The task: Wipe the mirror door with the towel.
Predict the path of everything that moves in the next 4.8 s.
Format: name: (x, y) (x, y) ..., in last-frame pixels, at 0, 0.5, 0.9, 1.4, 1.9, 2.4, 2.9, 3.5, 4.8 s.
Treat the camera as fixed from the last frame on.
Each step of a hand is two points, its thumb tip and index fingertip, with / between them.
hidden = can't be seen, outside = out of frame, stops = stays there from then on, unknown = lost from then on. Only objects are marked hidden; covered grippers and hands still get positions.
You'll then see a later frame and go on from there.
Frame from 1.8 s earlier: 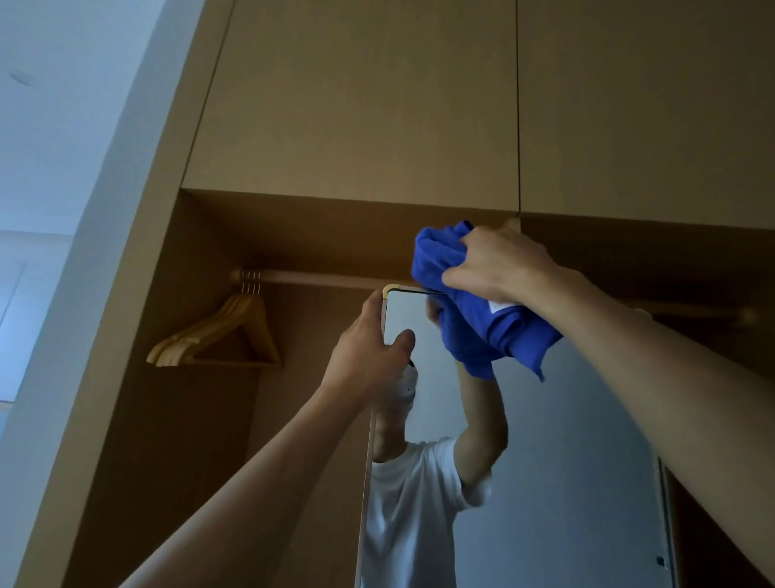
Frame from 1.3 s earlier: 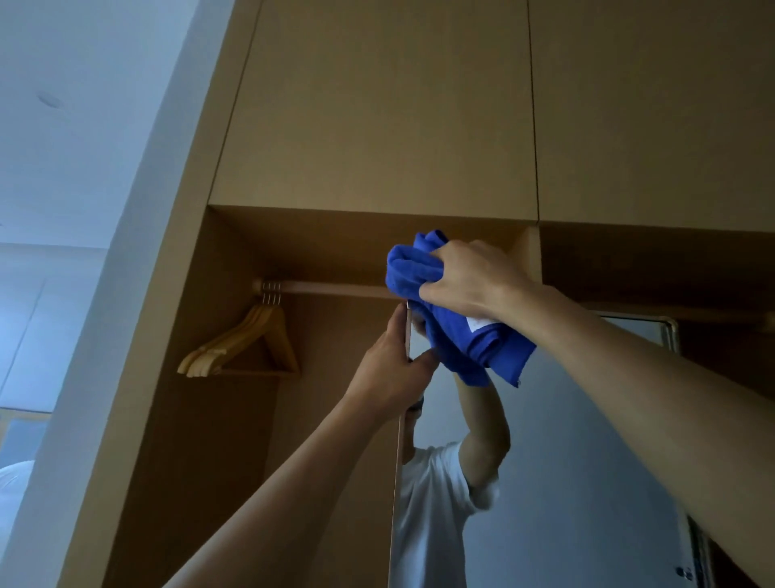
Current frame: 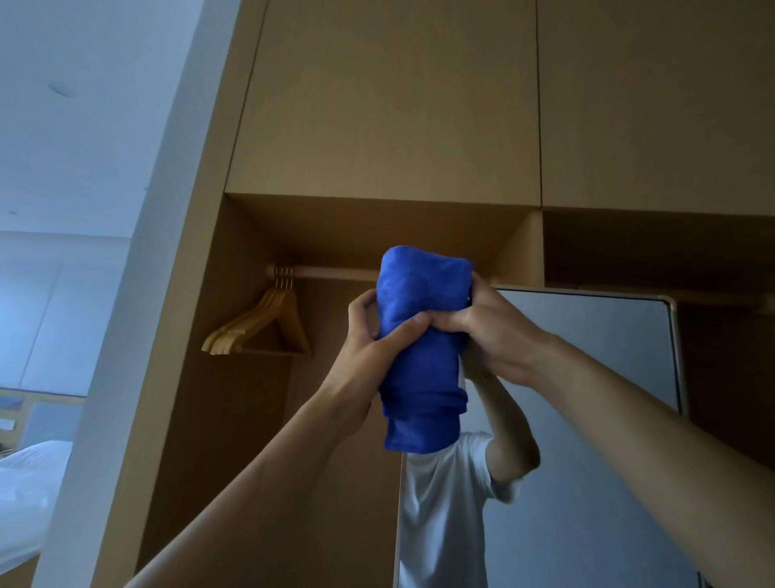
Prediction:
blue towel: (423, 346) (361, 328) (402, 336) (395, 422) (396, 438) (392, 431) (384, 519) (388, 530) outside
left hand: (428, 318)/(389, 290) (371, 313)/(325, 285) (409, 317)/(380, 288) (410, 395)/(386, 363) (405, 404)/(386, 359) (395, 397)/(385, 377) (388, 490)/(379, 428) (387, 493)/(382, 449) outside/(369, 575)
right hand: (418, 316)/(424, 274) (448, 287)/(440, 270) (441, 294)/(433, 283) (445, 299)/(427, 274) (450, 304)/(429, 272) (443, 361)/(435, 307) outside/(416, 554) outside outside

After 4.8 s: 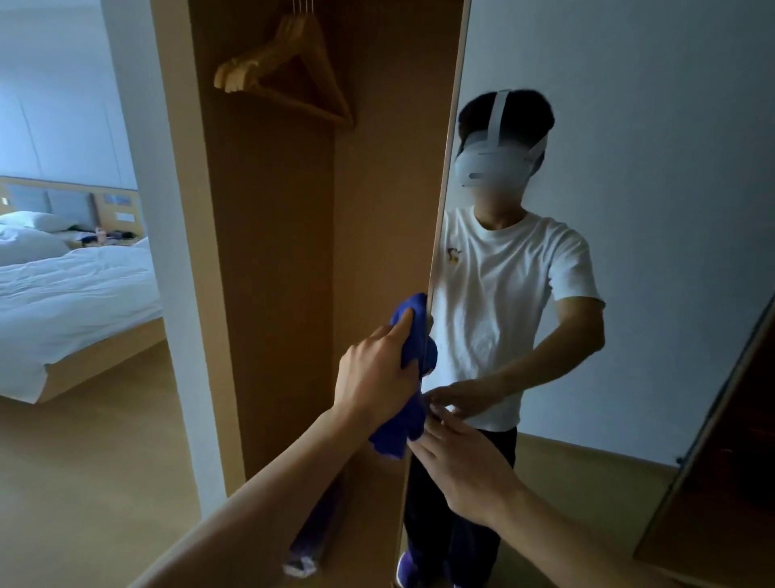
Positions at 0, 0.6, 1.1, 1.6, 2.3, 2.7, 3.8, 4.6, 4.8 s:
blue towel: (409, 373) (410, 381) (403, 456) (403, 498) (408, 502) (401, 515) (400, 550) outside (397, 573)
left hand: (407, 353)/(407, 299) (407, 365)/(399, 310) (402, 442)/(394, 390) (403, 483)/(385, 431) (404, 493)/(384, 442) (401, 507)/(384, 459) (399, 544)/(383, 499) (395, 577)/(377, 534) (397, 565)/(379, 519)
right hand: (439, 467)/(407, 423) (440, 461)/(410, 428) (455, 487)/(435, 449) (464, 526)/(458, 479) (473, 566)/(473, 518) (465, 578)/(457, 541) outside/(465, 550) outside/(423, 576) outside/(401, 582)

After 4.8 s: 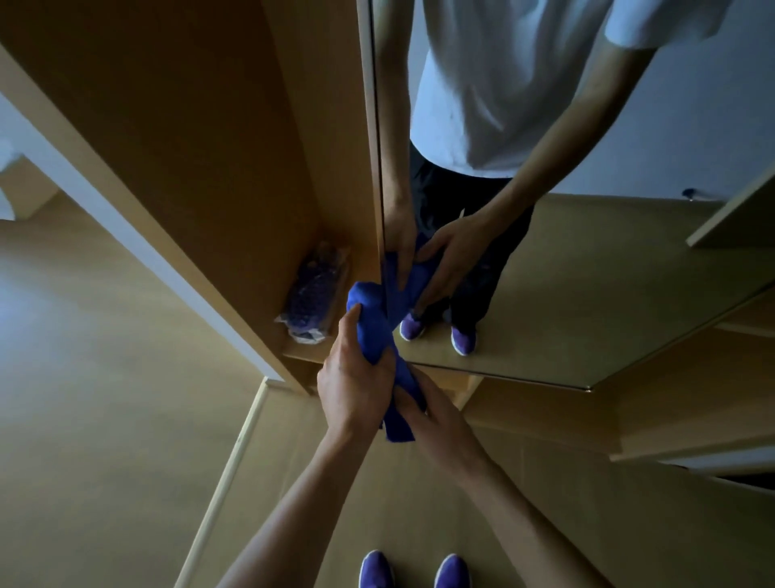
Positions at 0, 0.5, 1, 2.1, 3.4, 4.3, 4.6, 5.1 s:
blue towel: (383, 358) (385, 378) (391, 390) (384, 389) (411, 404) (436, 409) (425, 405) (455, 411)
left hand: (383, 349)/(356, 305) (380, 369)/(362, 328) (384, 376)/(367, 340) (380, 373)/(365, 331) (383, 365)/(388, 334) (377, 388)/(396, 341) (394, 368)/(392, 333) (400, 375)/(389, 334)
right hand: (395, 389)/(389, 365) (390, 420)/(387, 385) (397, 424)/(392, 397) (397, 388)/(379, 387) (414, 386)/(403, 374) (445, 391)/(441, 386) (430, 386)/(419, 382) (463, 393)/(465, 393)

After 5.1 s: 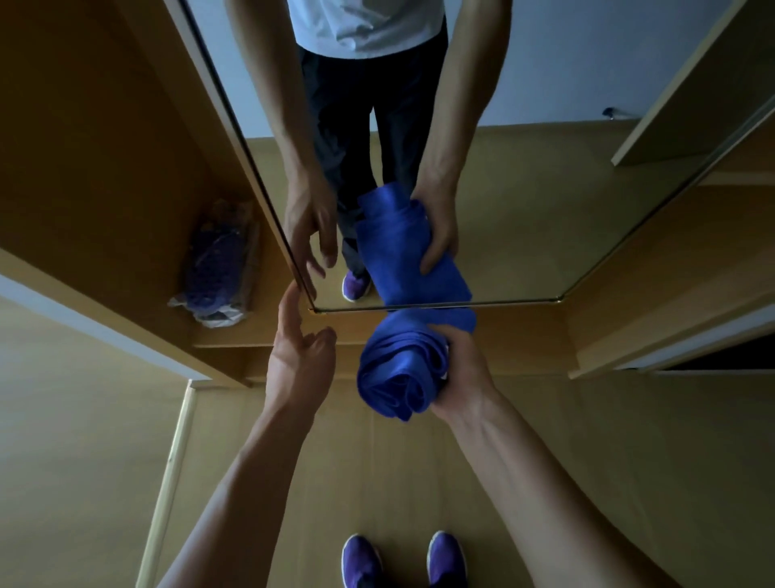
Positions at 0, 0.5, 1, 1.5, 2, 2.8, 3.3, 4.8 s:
blue towel: (408, 358) (468, 356) (517, 352) (544, 348) (546, 347) (617, 281) (647, 279) outside
left hand: (328, 329)/(301, 275) (356, 332)/(289, 303) (432, 323)/(406, 314) (420, 311)/(394, 310) (476, 315)/(456, 310) (577, 325)/(547, 264) (526, 272)/(482, 173) outside
right hand: (415, 333)/(418, 332) (474, 334)/(474, 329) (530, 329)/(521, 321) (552, 326)/(540, 317) (554, 326)/(544, 322) (627, 261)/(622, 264) (648, 249)/(653, 236) outside

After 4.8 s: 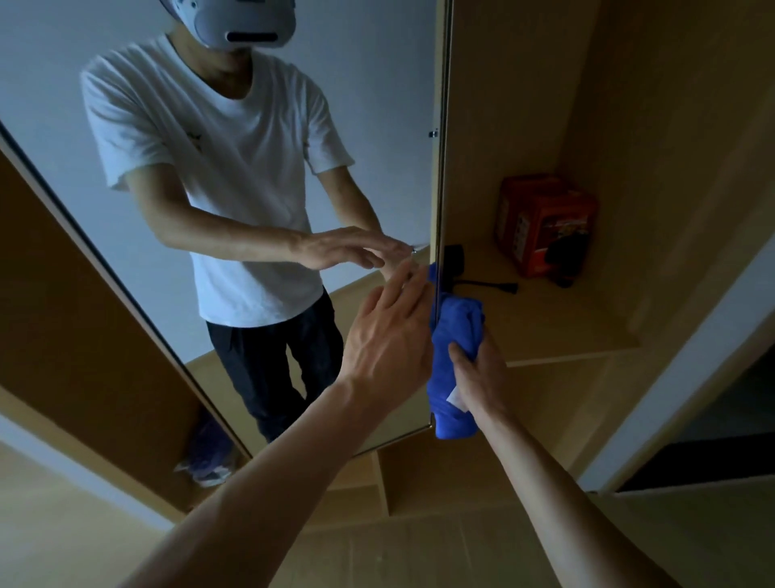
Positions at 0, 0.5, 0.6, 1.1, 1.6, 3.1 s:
blue towel: (455, 364) (458, 372) (459, 383) (457, 384) (458, 398) (465, 344)
left hand: (425, 329)/(427, 281) (436, 302)/(450, 261) (435, 304)/(449, 265) (434, 295)/(447, 263) (427, 292)/(445, 260) (446, 238)/(443, 231)
right hand: (453, 342)/(464, 325) (455, 351)/(461, 337) (452, 360)/(461, 345) (449, 361)/(458, 339) (449, 371)/(458, 358) (459, 313)/(459, 307)

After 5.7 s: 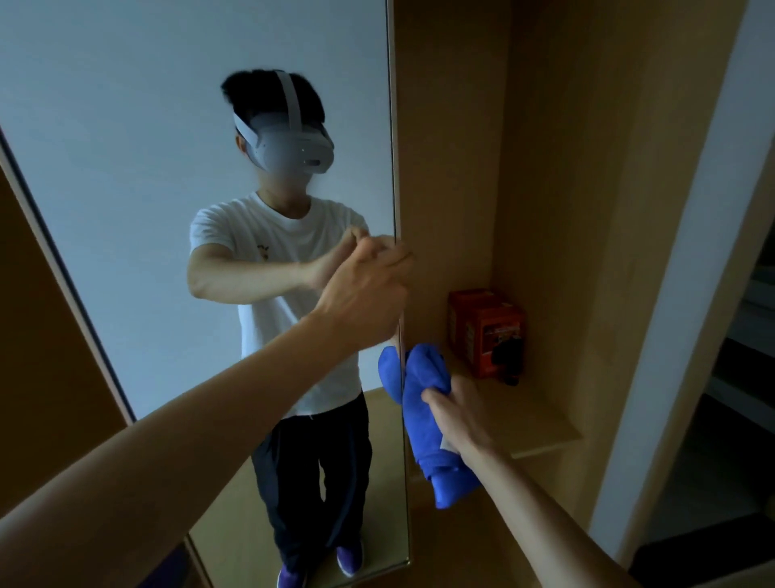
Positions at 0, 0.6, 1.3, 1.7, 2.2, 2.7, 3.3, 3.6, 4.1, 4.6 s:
blue towel: (432, 422) (431, 358) (430, 315) (424, 188) (423, 166) (425, 167) (436, 174) (428, 64) (436, 134) outside
left hand: (392, 295)/(397, 285) (392, 203)/(391, 205) (385, 112)/(403, 93) (379, 102)/(400, 81) (385, 58)/(403, 36) outside outside outside outside outside
right hand: (429, 390)/(428, 389) (429, 325)/(428, 329) (427, 270)/(434, 287) (428, 136)/(430, 155) (429, 111)/(426, 128) (431, 109)/(427, 129) (434, 117)/(433, 142) outside/(433, 13) (432, 73)/(437, 93) outside

